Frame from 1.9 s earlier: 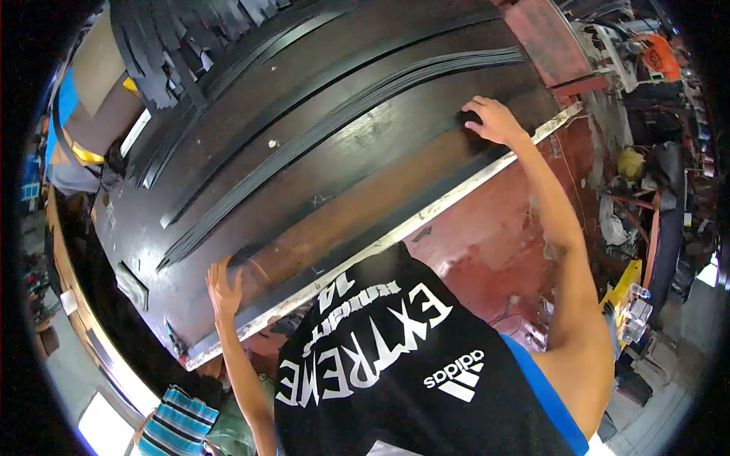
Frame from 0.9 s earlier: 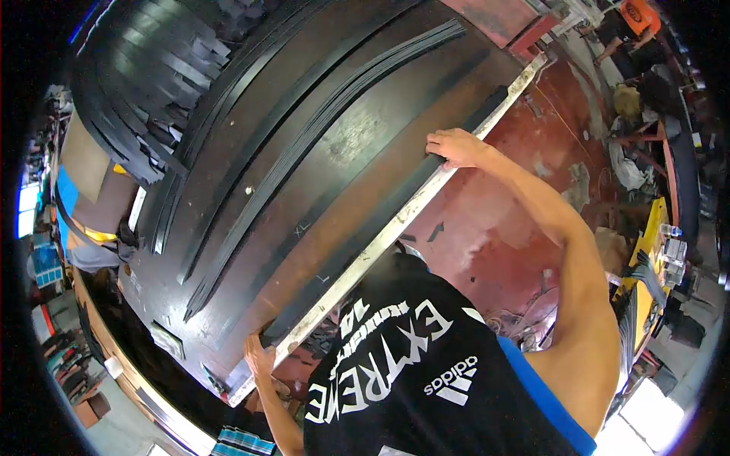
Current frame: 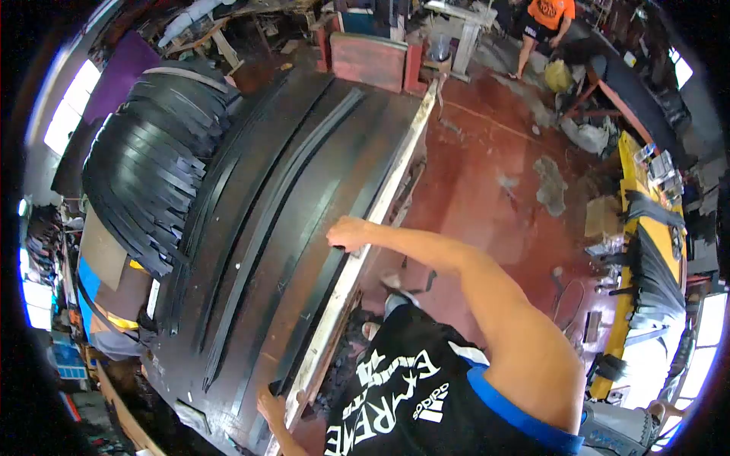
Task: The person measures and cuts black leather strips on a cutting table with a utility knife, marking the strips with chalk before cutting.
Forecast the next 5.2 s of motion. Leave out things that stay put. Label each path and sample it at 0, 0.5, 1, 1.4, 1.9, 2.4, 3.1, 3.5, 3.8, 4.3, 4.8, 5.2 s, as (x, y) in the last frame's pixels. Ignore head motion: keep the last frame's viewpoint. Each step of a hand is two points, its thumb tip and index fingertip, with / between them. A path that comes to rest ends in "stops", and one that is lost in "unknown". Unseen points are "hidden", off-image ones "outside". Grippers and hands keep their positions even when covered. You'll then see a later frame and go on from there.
stack of black leather strips: (327, 277) (371, 197) (398, 137) (391, 139) (395, 136) (395, 135) (400, 129) (400, 130) (400, 129) (406, 138) (405, 143) (404, 144)
left hand: (278, 398)/(269, 387) (340, 247)/(323, 225) (403, 147)/(395, 120) (397, 146)/(389, 123) (400, 142)/(393, 119) (400, 141)/(393, 114) (406, 135)/(397, 109) (403, 133)/(395, 107) (404, 132)/(392, 105) (404, 131)/(396, 105) (403, 131)/(394, 111) (402, 127)/(397, 122)
right hand: (346, 250)/(339, 245) (405, 186)/(404, 182) (464, 205)/(462, 205) (446, 218)/(445, 219) (432, 211)/(431, 211) (438, 215)/(437, 216) (433, 222)/(432, 222) (435, 223)/(434, 222) (436, 223)/(434, 221) (435, 224)/(434, 223) (436, 229)/(434, 227) (438, 233)/(437, 231)

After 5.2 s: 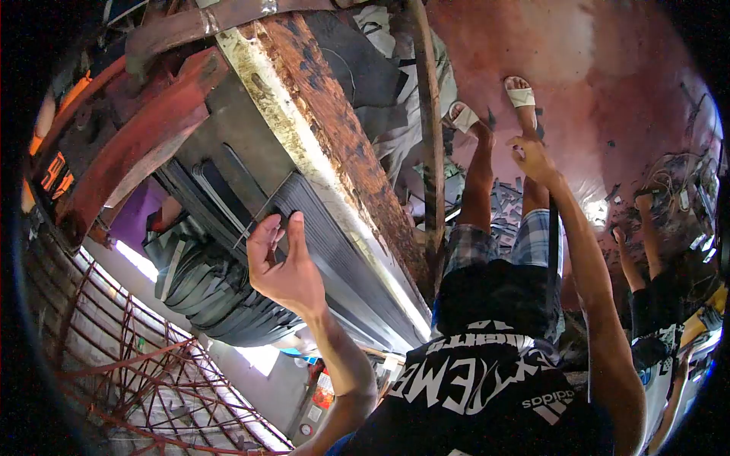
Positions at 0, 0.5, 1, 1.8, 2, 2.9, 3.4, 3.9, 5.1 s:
stack of black leather strips: (336, 251) (337, 254) (340, 253) (338, 262) (343, 263) (344, 266) (292, 202) (353, 294) (396, 276)
left hand: (295, 216)/(278, 219) (305, 213)/(272, 218) (310, 199)/(258, 206) (308, 197)/(252, 198) (309, 196)/(250, 193) (306, 192)/(244, 186) (310, 196)/(250, 199) (307, 192)/(239, 202) (487, 357)/(479, 357)
right hand: (515, 151)/(511, 143) (519, 150)/(515, 141) (520, 154)/(516, 143) (514, 157)/(511, 150) (513, 158)/(509, 148) (525, 153)/(521, 146) (562, 161)/(560, 154) (589, 182)/(587, 171) (362, 310)/(329, 306)

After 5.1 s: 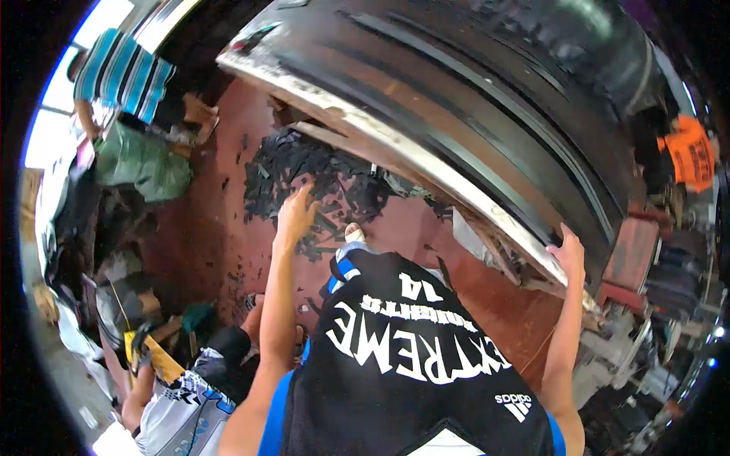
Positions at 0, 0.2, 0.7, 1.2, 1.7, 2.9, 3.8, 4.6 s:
stack of black leather strips: (459, 160) (441, 152) (411, 121) (373, 97) (358, 86) (358, 86) (349, 94) (356, 91)
utility knife with teal blade: (254, 36) (254, 36) (254, 36) (251, 32) (258, 18) (273, 4) (208, 80) (217, 88)
left hand: (316, 203)/(312, 185) (295, 161)/(292, 144) (258, 118)/(256, 108) (248, 42)/(246, 33) (253, 26)/(253, 24) (267, 13)/(277, 3) (207, 88)/(211, 82) (218, 94)/(219, 90)
right hand: (548, 246)/(560, 220) (485, 177)/(498, 152) (415, 138)/(426, 119) (309, 72)/(320, 51) (298, 26)/(309, 22) (292, 5)/outside (298, 65)/(312, 53) (301, 65)/(309, 54)

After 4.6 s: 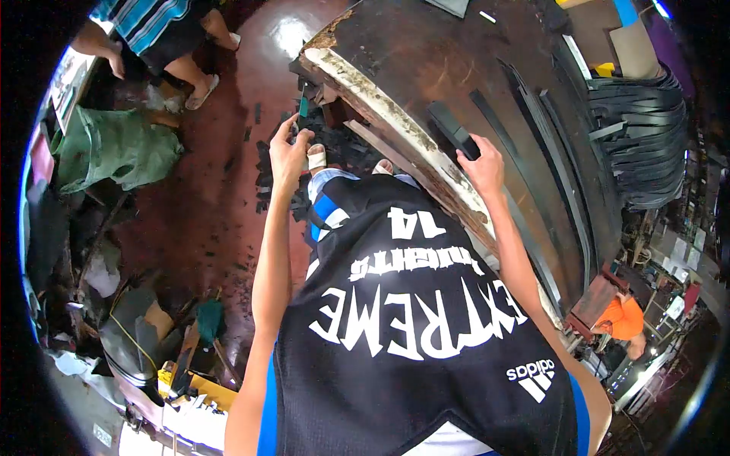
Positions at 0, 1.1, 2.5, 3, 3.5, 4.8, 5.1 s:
stack of black leather strips: (502, 211) (497, 199) (498, 198) (490, 199) (482, 198) stops
utility knife with teal blade: (301, 117) (469, 131) (479, 128) (471, 126) (460, 125) (440, 128) (448, 127)
left hand: (307, 133)/(300, 116) (434, 159)/(447, 132) (446, 163)/(451, 139) (445, 163)/(445, 137) (443, 163)/(442, 133) (410, 174)/(430, 137) (418, 169)/(432, 136)
right hand: (459, 152)/(469, 135) (447, 151)/(457, 134) (449, 149)/(459, 134) (443, 153)/(449, 139) (437, 155)/(442, 141) (433, 151)/(437, 139) (430, 150)/(435, 138)

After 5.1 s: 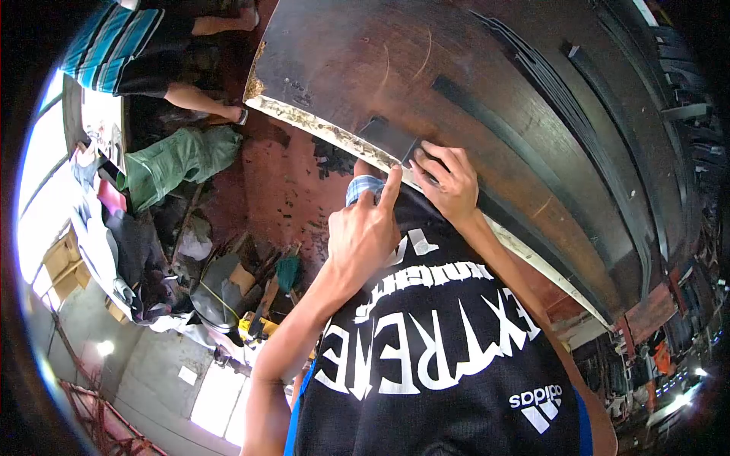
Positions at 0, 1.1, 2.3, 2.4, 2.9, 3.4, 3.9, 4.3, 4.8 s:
stack of black leather strips: (497, 213) (500, 197) (497, 216) (499, 214) (501, 208) (500, 216) (499, 221) (502, 217) (499, 224)
utility knife with teal blade: (401, 164) (402, 165) (394, 171) (395, 169) (401, 163) (394, 172) (396, 167) (398, 164) (369, 149)
left hand: (382, 209)/(398, 166) (392, 222)/(392, 167) (377, 220)/(388, 175) (377, 219)/(389, 174) (386, 222)/(394, 166) (376, 220)/(386, 175) (380, 219)/(389, 171) (382, 220)/(388, 171) (350, 182)/(373, 151)

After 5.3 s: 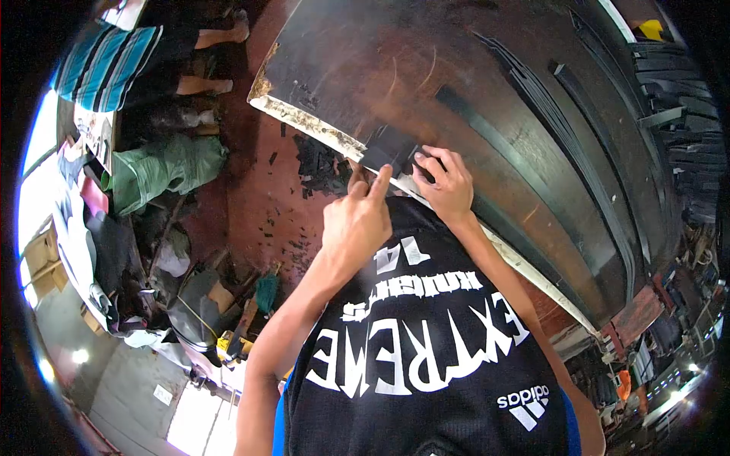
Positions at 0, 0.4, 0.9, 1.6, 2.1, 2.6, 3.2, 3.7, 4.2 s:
stack of black leather strips: (494, 217) (495, 214) (498, 207) (500, 200) (499, 219) (497, 221) (497, 208) (498, 209) (499, 200)
utility knife with teal blade: (392, 165) (407, 163) (412, 158) (414, 151) (407, 161) (402, 165) (405, 166) (406, 163) (408, 161)
left hand: (375, 200)/(387, 167) (392, 198)/(403, 165) (403, 208)/(403, 158) (407, 204)/(407, 152) (387, 203)/(400, 164) (384, 201)/(398, 167) (386, 209)/(399, 166) (390, 209)/(399, 162) (395, 210)/(400, 161)

